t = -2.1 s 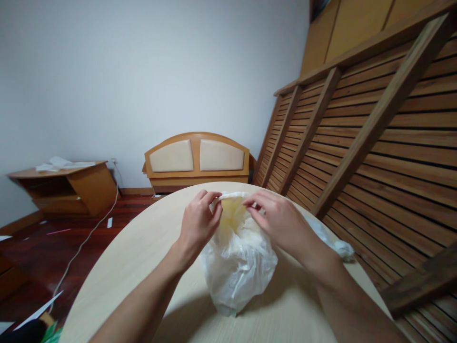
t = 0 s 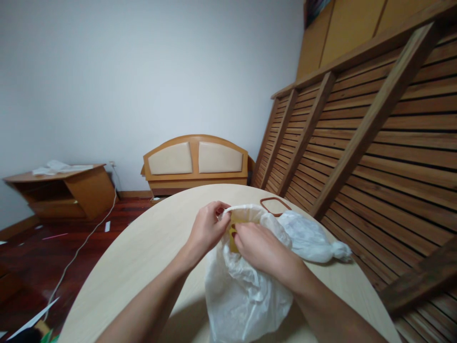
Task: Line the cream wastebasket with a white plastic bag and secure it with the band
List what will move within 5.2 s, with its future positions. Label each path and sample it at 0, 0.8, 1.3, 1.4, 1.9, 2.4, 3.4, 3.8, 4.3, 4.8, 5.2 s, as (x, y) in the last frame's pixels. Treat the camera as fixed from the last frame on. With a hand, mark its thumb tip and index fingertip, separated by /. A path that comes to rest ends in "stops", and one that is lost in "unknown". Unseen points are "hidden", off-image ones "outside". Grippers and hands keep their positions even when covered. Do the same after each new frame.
open white plastic bag: (246, 291) (240, 290) (234, 259) (233, 256) (231, 254) (234, 257) (241, 260) (241, 257) (235, 256) (236, 251) (235, 252)
cream wastebasket: (238, 232) (237, 228) (229, 224) (229, 222) (228, 220) (227, 223) (236, 226) stops
left hand: (227, 213)/(232, 212) (219, 208)/(221, 208) (212, 201)/(213, 198) (210, 199)/(212, 197) (210, 198)/(210, 196) (207, 200)/(207, 201) (238, 234)/(235, 232) (231, 233)/(228, 232) (238, 231)/(234, 231) (233, 228)/(229, 227) (234, 232)/(231, 229)
right hand: (238, 234)/(236, 243) (218, 256)/(229, 255) (246, 243)/(243, 249) (243, 238)/(240, 246) (241, 250)/(227, 240) (249, 237)/(243, 233) (252, 229)/(252, 229) (251, 228)/(253, 228) (245, 230)/(248, 229) (249, 227)/(246, 225) (252, 231)/(246, 224)

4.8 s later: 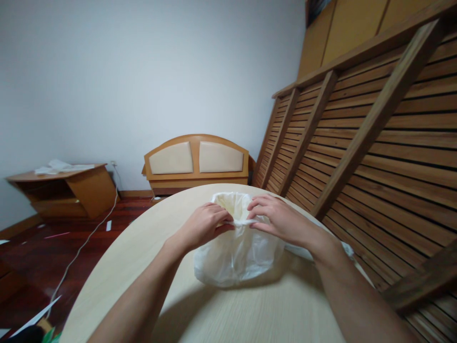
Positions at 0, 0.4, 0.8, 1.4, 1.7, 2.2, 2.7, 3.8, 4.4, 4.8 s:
open white plastic bag: (237, 250) (236, 251) (233, 253) (232, 258) (236, 265) (250, 262) (234, 277) (236, 279) (240, 264) (240, 257)
left hand: (234, 226)/(229, 225) (235, 230)/(231, 228) (235, 232)/(232, 230) (238, 237)/(237, 236) (240, 245)/(240, 245) (253, 280)/(248, 260) (226, 216)/(229, 212) (223, 214)/(228, 212) (216, 204)/(220, 203) (211, 200)/(213, 198)
right hand: (250, 226)/(247, 223) (253, 230)/(246, 223) (249, 229)/(246, 229) (247, 236)/(248, 237) (249, 222)/(245, 215) (251, 207)/(248, 207) (241, 213)/(236, 211) (244, 216)/(241, 203) (246, 205)/(243, 191) (253, 201)/(247, 195)

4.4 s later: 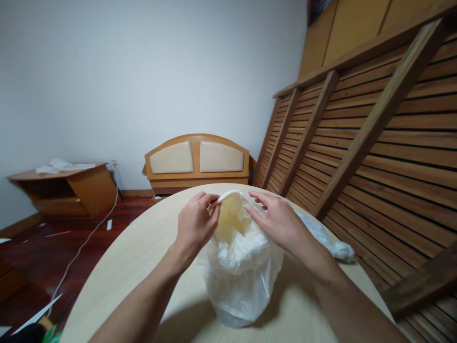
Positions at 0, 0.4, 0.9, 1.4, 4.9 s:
open white plastic bag: (241, 265) (241, 258) (238, 256) (251, 258) (254, 272)
left hand: (217, 205)/(221, 204) (212, 201)/(214, 198) (210, 199)/(212, 197) (226, 212)/(217, 194) (229, 214)/(231, 214)
right hand: (247, 206)/(244, 192) (254, 202)/(248, 195) (254, 205)/(250, 203) (257, 202)/(252, 201) (241, 234)/(240, 242)

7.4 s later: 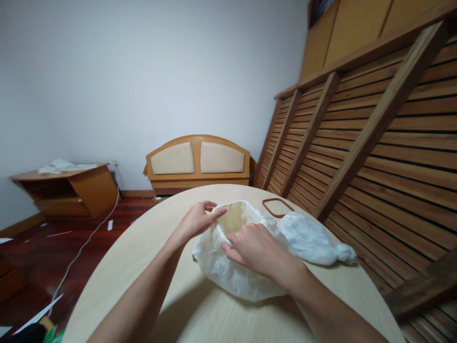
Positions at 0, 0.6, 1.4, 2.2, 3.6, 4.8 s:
open white plastic bag: (234, 267) (237, 263) (241, 264) (235, 261) (230, 275) (228, 275)
cream wastebasket: (236, 227) (232, 231) (235, 241) (230, 238) (224, 248) (226, 247)
left hand: (226, 208)/(219, 210) (220, 209)/(218, 208) (222, 260)/(204, 225) (216, 256)/(219, 234) (219, 268)/(225, 266) (218, 266)/(222, 266)
right hand: (225, 245)/(233, 248) (229, 228)/(229, 230) (250, 242)/(258, 215) (246, 245)/(247, 221) (239, 266)/(236, 266) (235, 272)/(227, 258)

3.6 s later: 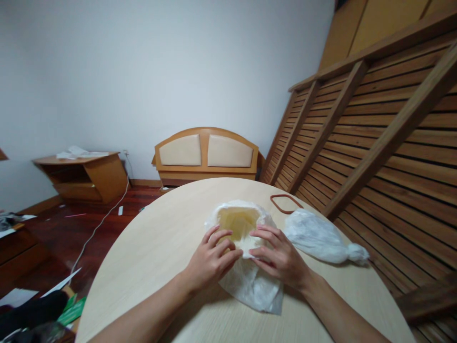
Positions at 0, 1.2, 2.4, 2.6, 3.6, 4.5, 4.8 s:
right hand: (255, 254)/(253, 254) (252, 259)/(244, 245) (253, 252)/(248, 252) (256, 250)/(251, 250) (253, 252)/(246, 249) stops

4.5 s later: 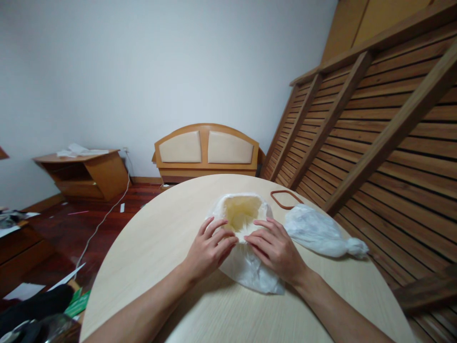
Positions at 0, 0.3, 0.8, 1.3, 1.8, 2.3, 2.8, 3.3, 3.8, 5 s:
open white plastic bag: (244, 253) (244, 253) (244, 253) (244, 253) (246, 258) (246, 258) (246, 257) (256, 262) (258, 262) (261, 257)
cream wastebasket: (242, 227) (242, 226) (241, 227) (242, 226) (248, 232) (251, 234) (252, 233) (253, 233) (252, 229) (249, 228)
left hand: (231, 243)/(237, 241) (232, 242)/(237, 241) (231, 243)/(236, 239) (232, 245)/(236, 239) (235, 252)/(243, 252) (237, 256)/(243, 256) (236, 255)/(245, 254) (239, 256)/(247, 256) (236, 251)/(247, 250) (241, 262)/(246, 238)
right hand: (251, 243)/(245, 241) (250, 243)/(244, 241) (251, 242)/(246, 241) (251, 242)/(245, 241) (254, 245)/(243, 237) (243, 263)/(244, 243) (245, 257)/(245, 235) (255, 237)/(250, 240) (248, 230)/(246, 234) (260, 199)/(254, 199)

